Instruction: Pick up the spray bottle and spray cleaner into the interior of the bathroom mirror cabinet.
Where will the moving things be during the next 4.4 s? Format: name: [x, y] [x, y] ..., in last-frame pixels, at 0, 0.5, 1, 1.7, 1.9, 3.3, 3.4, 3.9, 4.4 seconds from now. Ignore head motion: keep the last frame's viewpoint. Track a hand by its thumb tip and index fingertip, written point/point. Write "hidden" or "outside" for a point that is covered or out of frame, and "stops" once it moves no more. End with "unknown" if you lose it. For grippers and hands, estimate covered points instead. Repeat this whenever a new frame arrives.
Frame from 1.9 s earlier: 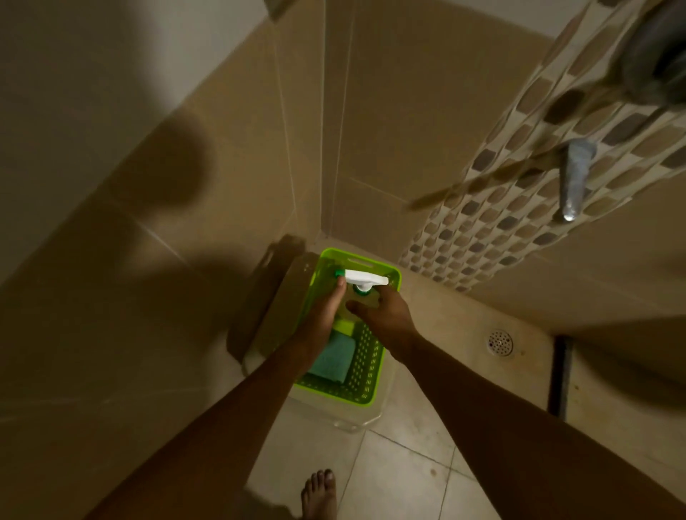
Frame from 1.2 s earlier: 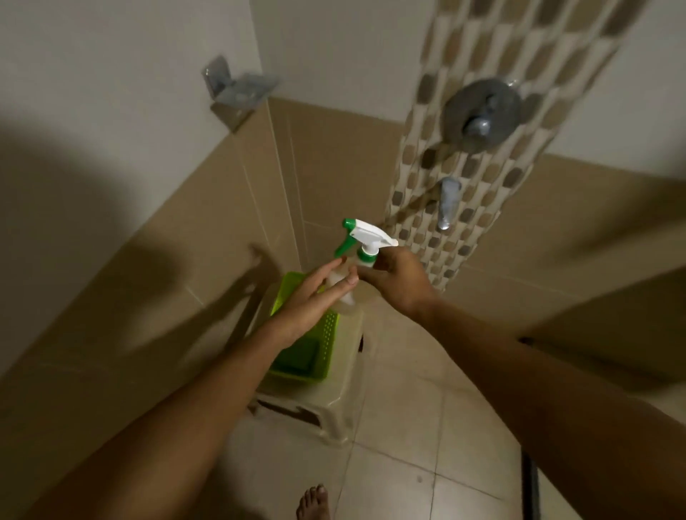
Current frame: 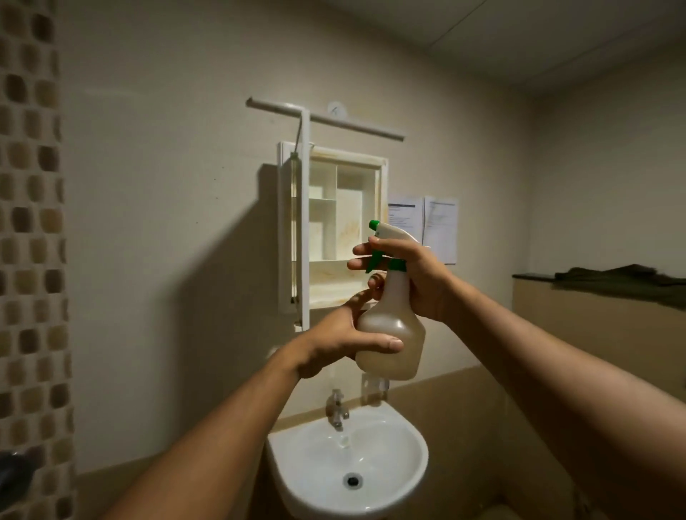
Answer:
translucent spray bottle with green trigger: [392, 316] [430, 247] [393, 240] [370, 226] [368, 224] [370, 306] [372, 300] [371, 245] [367, 230]
white mirror cabinet door: [302, 220] [302, 220] [302, 220] [323, 233] [322, 231] [303, 220] [303, 219] [273, 233] [251, 224]
left hand: [399, 342]/[389, 291] [429, 258]/[415, 231] [376, 219]/[369, 193] [379, 157]/[359, 151] [380, 153]/[359, 147] [350, 213]/[302, 201] [347, 219]/[303, 198] [323, 246]/[310, 214] [316, 249]/[302, 220]
right hand: [368, 245]/[364, 255] [420, 188]/[407, 210] [389, 194]/[376, 207] [369, 171]/[353, 188] [370, 168]/[353, 187] [347, 268]/[344, 284] [349, 263]/[347, 279] [357, 199]/[352, 215] [359, 184]/[356, 200]

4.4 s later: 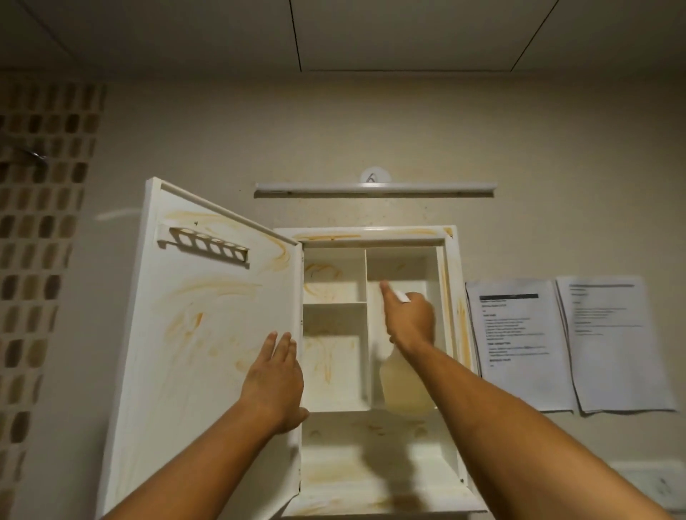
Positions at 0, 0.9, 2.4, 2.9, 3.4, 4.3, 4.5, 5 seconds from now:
translucent spray bottle with green trigger: [404, 367] [420, 486] outside hidden hidden outside outside outside
white mirror cabinet door: [209, 359] [225, 341] [235, 339] [233, 350] stops
left hand: [309, 403]/[294, 347] [312, 438]/[291, 399] outside/[247, 513] unknown
right hand: [384, 280]/[389, 306] [399, 382]/[401, 412] [401, 491]/outside outside unknown

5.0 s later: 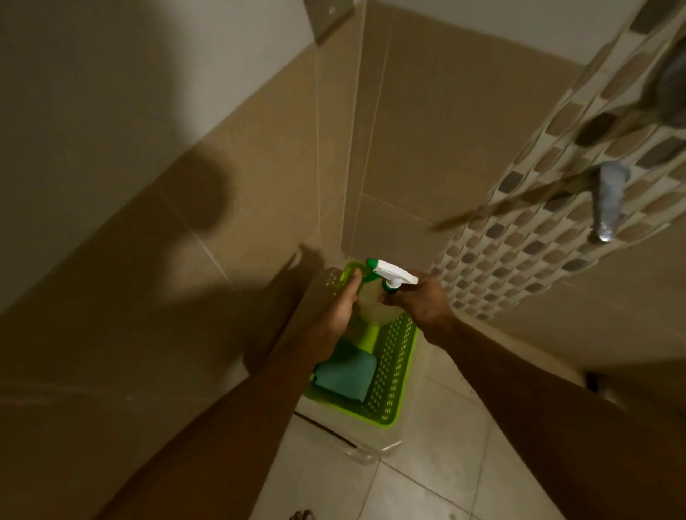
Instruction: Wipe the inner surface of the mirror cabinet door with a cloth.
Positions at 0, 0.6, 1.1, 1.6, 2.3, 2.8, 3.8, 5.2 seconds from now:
green cleaning cloth: [346, 371] [339, 370] [383, 360] hidden hidden hidden hidden hidden
left hand: [357, 274]/[364, 287] [347, 299]/[344, 314] [373, 313]/[398, 289] unknown
right hand: [381, 305]/[385, 281] [357, 373]/[361, 343] [423, 365]/[410, 348] unknown

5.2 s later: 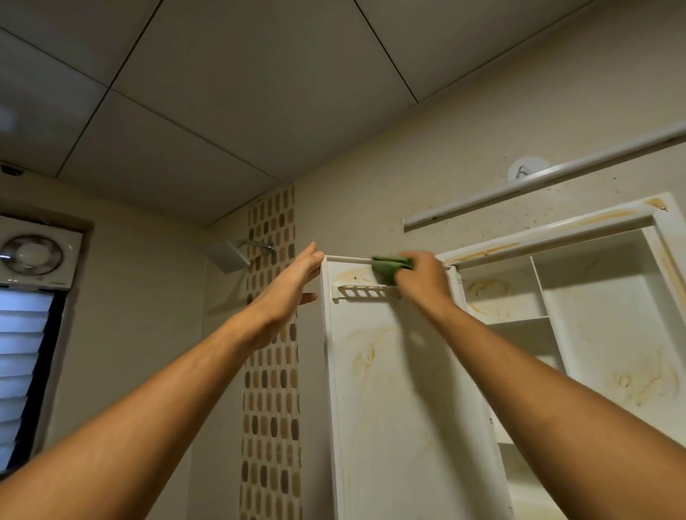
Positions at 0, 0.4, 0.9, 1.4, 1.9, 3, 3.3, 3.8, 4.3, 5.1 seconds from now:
green cleaning cloth: [390, 269] [402, 277] [332, 273] [368, 272] [349, 274] [336, 270] [331, 270] [407, 274] [422, 275] [430, 316]
white mirror cabinet door: [405, 397] [404, 394] [402, 393] [405, 390] [401, 389] [403, 385] [403, 386] [404, 385] [398, 383] [387, 386]
left hand: [319, 251]/[311, 239] [313, 250]/[309, 238] [313, 253]/[308, 239] [312, 254]/[307, 240] [312, 246]/[307, 239] [296, 237]/[313, 240] [300, 240]/[314, 245] [331, 263]/[313, 244] [355, 307]/[334, 256] [400, 321]/[377, 268]
right hand: [401, 276]/[386, 272] [410, 279]/[406, 279] [347, 271]/[332, 271] [379, 274]/[367, 273] [364, 280]/[347, 277] [347, 268]/[348, 266] [345, 268]/[347, 266] [423, 273]/[414, 273] [427, 280]/[414, 277] [441, 334]/[428, 322]

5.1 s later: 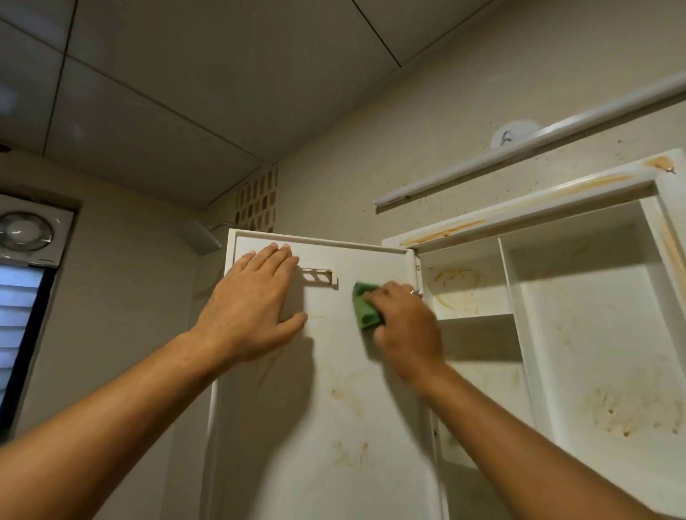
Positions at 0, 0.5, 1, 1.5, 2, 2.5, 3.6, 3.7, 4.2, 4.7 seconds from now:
green cleaning cloth: [368, 306] [355, 304] [389, 305] [395, 315] [391, 315] [239, 333] [283, 320] [279, 310] [302, 342] [302, 459]
white mirror cabinet door: [322, 384] [321, 387] [320, 388] [318, 394] [318, 403] [296, 407] [280, 411] [282, 411] [296, 411] [312, 406]
left hand: [310, 307]/[298, 244] [309, 312]/[300, 242] [305, 309]/[298, 240] [301, 309]/[296, 240] [277, 313]/[289, 242] [206, 326]/[232, 250] [206, 353]/[221, 263] [206, 350]/[220, 261] [210, 356]/[224, 264] [245, 377]/[268, 291]
right hand: [379, 327]/[365, 312] [376, 325]/[363, 306] [405, 306]/[405, 306] [408, 321]/[407, 322] [394, 330]/[391, 303] [255, 332]/[244, 307] [303, 330]/[278, 304] [301, 327]/[279, 301] [319, 342]/[297, 328] [332, 456]/[294, 446]

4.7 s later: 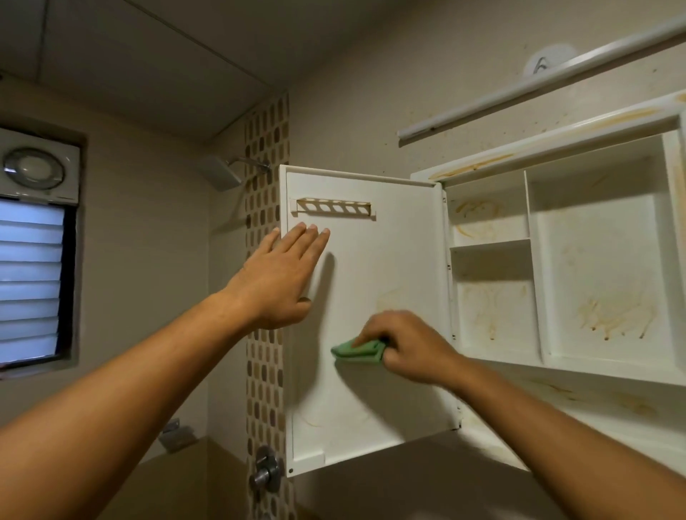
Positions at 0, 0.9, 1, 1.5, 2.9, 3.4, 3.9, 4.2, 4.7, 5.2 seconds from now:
green cleaning cloth: [360, 351] [409, 229] [410, 228] [427, 308] [388, 357] [367, 360] [297, 336] [317, 432] [301, 397] [329, 442]
white mirror cabinet door: [368, 313] [375, 314] [376, 314] [374, 315] [366, 303] [358, 305] [349, 305] stops
left hand: [311, 292]/[326, 222] [350, 300]/[363, 234] [351, 299]/[363, 232] [378, 280]/[388, 218] [294, 324]/[323, 271] [269, 330]/[303, 279] [263, 326]/[299, 273] [261, 327]/[296, 274] [268, 335]/[297, 275] [277, 343]/[302, 281]
right hand: [383, 348]/[353, 342] [431, 236]/[407, 227] [430, 238]/[407, 226] [428, 294]/[418, 287] [375, 357]/[377, 335] [368, 378]/[366, 341] [303, 349]/[300, 325] [329, 449]/[307, 425] [314, 433]/[301, 398] [338, 473]/[319, 442]

